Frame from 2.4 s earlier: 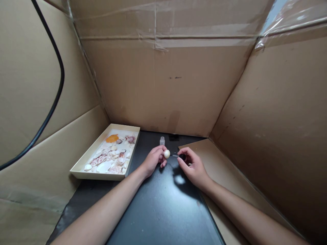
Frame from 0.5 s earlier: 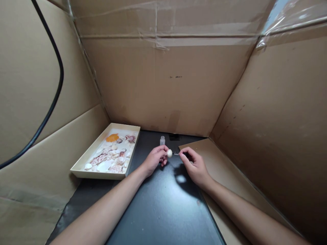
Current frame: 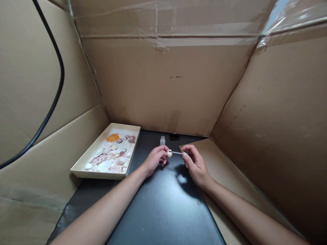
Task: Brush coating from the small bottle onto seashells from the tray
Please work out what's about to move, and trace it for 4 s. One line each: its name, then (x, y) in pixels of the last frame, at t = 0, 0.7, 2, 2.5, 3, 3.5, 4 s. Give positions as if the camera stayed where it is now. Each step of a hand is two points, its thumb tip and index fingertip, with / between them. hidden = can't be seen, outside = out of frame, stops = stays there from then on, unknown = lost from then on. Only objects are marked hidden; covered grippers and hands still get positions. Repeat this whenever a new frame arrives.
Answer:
left hand: (168, 155)/(168, 154) (167, 152)/(166, 153) (165, 153)/(165, 151) (166, 152)/(165, 152) (165, 150)/(164, 150) stops
right hand: (183, 153)/(182, 152) (179, 155)/(179, 152) (179, 156)/(176, 154) stops

